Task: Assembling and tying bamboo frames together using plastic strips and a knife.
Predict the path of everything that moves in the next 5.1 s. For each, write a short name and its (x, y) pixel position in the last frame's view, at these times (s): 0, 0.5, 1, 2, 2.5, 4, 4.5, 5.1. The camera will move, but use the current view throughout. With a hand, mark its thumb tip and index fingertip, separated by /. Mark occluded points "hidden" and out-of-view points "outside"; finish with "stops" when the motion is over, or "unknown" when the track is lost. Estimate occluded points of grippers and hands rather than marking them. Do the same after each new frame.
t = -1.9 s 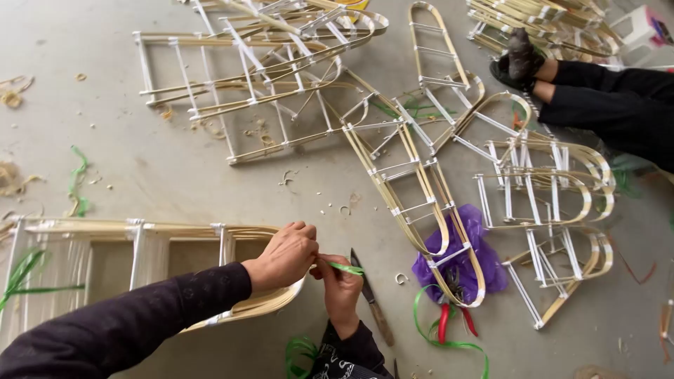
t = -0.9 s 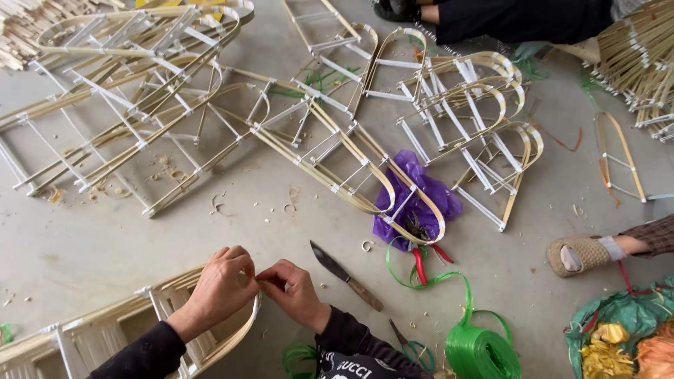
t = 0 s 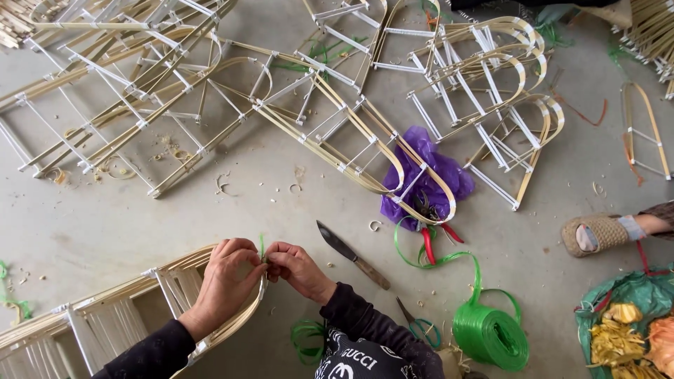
bundle of arched bamboo frames: (132, 316) (109, 328) (109, 335) (136, 343) (137, 348) (148, 348) (141, 348) (139, 350)
green plastic strip: (262, 253) (259, 260) (253, 251) (184, 185) outside (52, 223) stops
left hand: (263, 268)/(256, 265) (254, 277)/(248, 275) (255, 284)/(247, 272) (87, 331)/(88, 321) (27, 307)/outside (43, 257)/(52, 241) outside/(51, 240) outside/(58, 251)
right hand: (273, 253)/(270, 261) (259, 233)/(271, 248) (279, 222)/(288, 233) (295, 260)/(301, 256) (93, 241)/(105, 226) (91, 226)/(109, 230) (131, 227)/(135, 246) (108, 211)/(113, 232)

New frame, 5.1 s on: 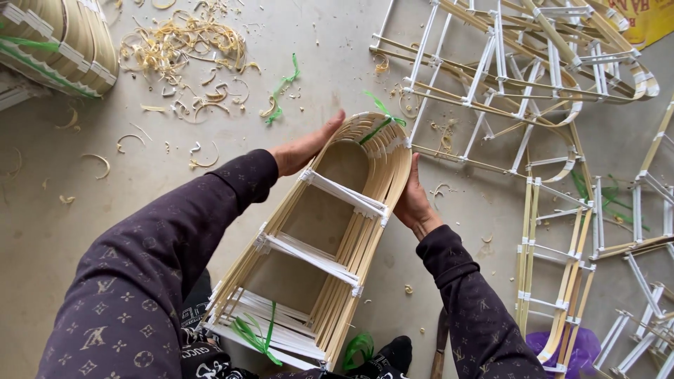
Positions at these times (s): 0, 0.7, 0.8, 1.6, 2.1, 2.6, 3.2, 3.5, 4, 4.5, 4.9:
bundle of arched bamboo frames: (316, 242) (316, 252) (315, 252) (316, 250) (323, 243) (311, 183) (315, 174) (319, 171) (322, 170) (305, 160) (304, 160)
green plastic strip: (384, 120) (386, 123) (387, 122) (390, 120) (392, 119) (366, 100) (337, 79) (338, 70) (335, 72) hidden hidden
left hand: (337, 115)/(356, 129) (361, 118)/(367, 116) (361, 123)/(365, 120) (355, 125)/(360, 117) (334, 132)/(321, 116) (251, 108)/(265, 111) (255, 150)/(267, 157) (242, 175)/(252, 177) (241, 183)/(264, 193) (212, 231)/(222, 220) (218, 238)/(222, 229)
right hand: (418, 155)/(382, 152) (394, 139)/(405, 126) (393, 131)/(397, 126) (399, 140)/(398, 130) (410, 181)/(407, 163) (408, 169)/(378, 154) (372, 194)/(340, 192) (365, 230)/(346, 230) (364, 233)/(349, 237) (377, 213)/(353, 216) (374, 215)/(351, 219)

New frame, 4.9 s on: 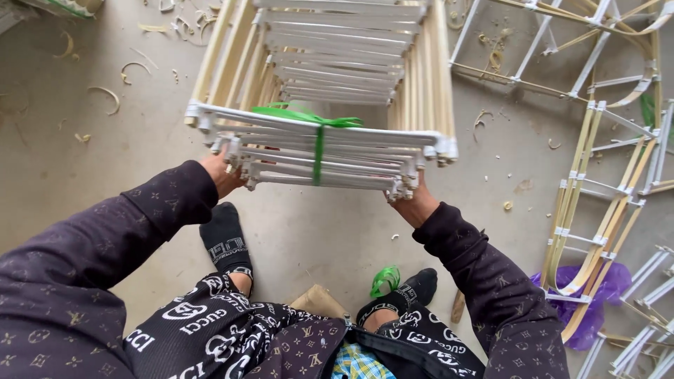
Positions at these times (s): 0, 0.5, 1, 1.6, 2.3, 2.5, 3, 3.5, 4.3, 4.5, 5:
bundle of arched bamboo frames: (329, 89) (337, 87) (344, 108) (341, 101) (346, 107) (346, 111) (342, 106) (345, 108) (344, 110) (345, 110) (337, 111)
left hand: (243, 178)/(246, 168) (253, 165)/(266, 152) (270, 126)/(295, 131) (266, 124)/(287, 132) (266, 102)/(275, 102) (279, 70)/(287, 71) (305, 102)/(295, 59) (280, 125)/(285, 66) (281, 131)/(281, 77) (280, 132)/(278, 76) (262, 144)/(250, 89)
right hand: (409, 151)/(382, 156) (396, 186)/(377, 145) (398, 170)/(383, 172) (401, 160)/(376, 162) (419, 142)/(385, 136) (416, 122)/(379, 120) (431, 101)/(423, 93) (398, 121)/(391, 95) (402, 101)/(388, 99) (392, 127)/(390, 102) (396, 145)/(403, 105)

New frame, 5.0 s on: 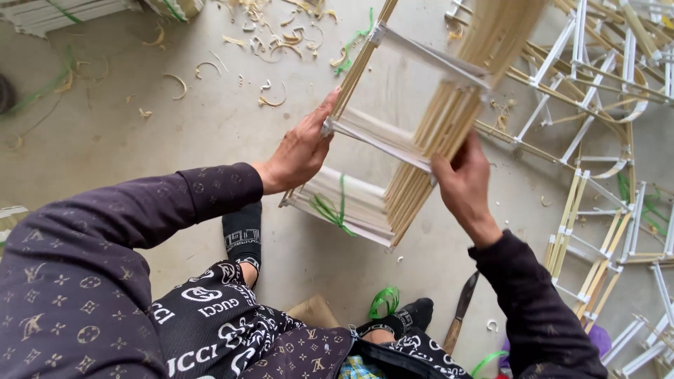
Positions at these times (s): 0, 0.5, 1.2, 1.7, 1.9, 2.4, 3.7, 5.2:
bundle of arched bamboo frames: (395, 121) (461, 83) (443, 82) (439, 74) (425, 70) (406, 85) (373, 118) (380, 101)
green plastic strip: (489, 19) outside outside outside (559, 11) (472, 65) hidden (396, 116)
knife with wooden handle: (460, 314) (460, 314) (460, 314) (460, 314) (460, 314) (460, 314) (465, 312) (474, 288)
left hand: (325, 138)/(333, 90) (316, 137)/(309, 90) (297, 127)/(297, 87) (304, 124)/(294, 80) (315, 118)/(303, 79) (314, 132)/(310, 106) (313, 145)/(299, 111) (312, 150)/(298, 116)
right hand: (437, 156)/(446, 127) (426, 184)/(457, 155) (463, 169)/(465, 122) (467, 166)/(469, 122) (480, 121)/(464, 99) (465, 109)/(452, 100) (458, 313)/(473, 313) (390, 150)/(393, 151)

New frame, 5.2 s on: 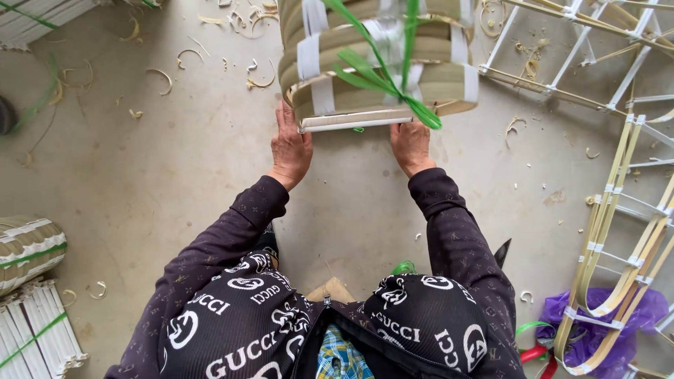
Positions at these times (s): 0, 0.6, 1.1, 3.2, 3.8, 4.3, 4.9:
bundle of arched bamboo frames: (374, 63) (384, 67) (387, 58) (351, 54) (299, 30) outside outside
green plastic strip: (395, 79) (421, 67) (456, 2) outside outside outside outside
left hand: (305, 130)/(282, 95) (303, 133)/(282, 92) (298, 125)/(277, 80) (300, 95)/(296, 49) (237, 112)/(212, 38) outside (112, 101)/outside
right hand: (393, 119)/(397, 119) (391, 127)/(397, 137) (462, 202)/(472, 191) unknown

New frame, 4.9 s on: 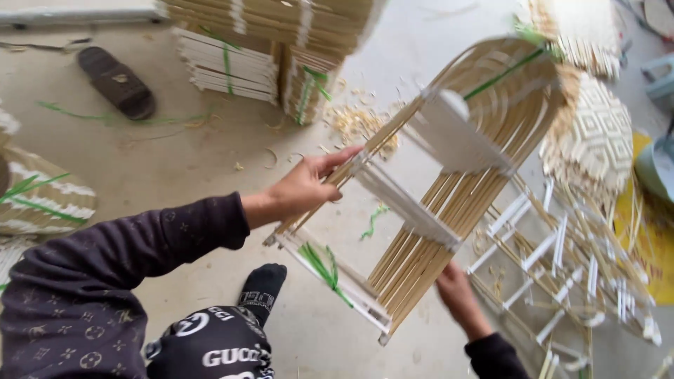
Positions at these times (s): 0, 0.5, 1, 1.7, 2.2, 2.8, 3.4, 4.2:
bundle of arched bamboo frames: (421, 189) (405, 325) (402, 321) (404, 319) (399, 320) (397, 321) (398, 323) (409, 311)
green plastic strip: (532, 51) (500, 263) (494, 264) (491, 264) (490, 264) (488, 264) (490, 265) (498, 251)
left hand: (336, 195)/(365, 146) (369, 315)/(383, 277) (475, 265)/(485, 245) (471, 255)/(474, 252) (460, 254)/(469, 253) (458, 254)/(465, 254) (471, 255)/(475, 255) (403, 266)/(386, 271)
right hand: (433, 268)/(428, 259) (499, 298)/(490, 289) (492, 287)/(505, 278) (493, 279)/(497, 283) (489, 284)/(488, 286) (485, 287)/(486, 286) (491, 284)/(488, 277) (443, 330)/(415, 326)

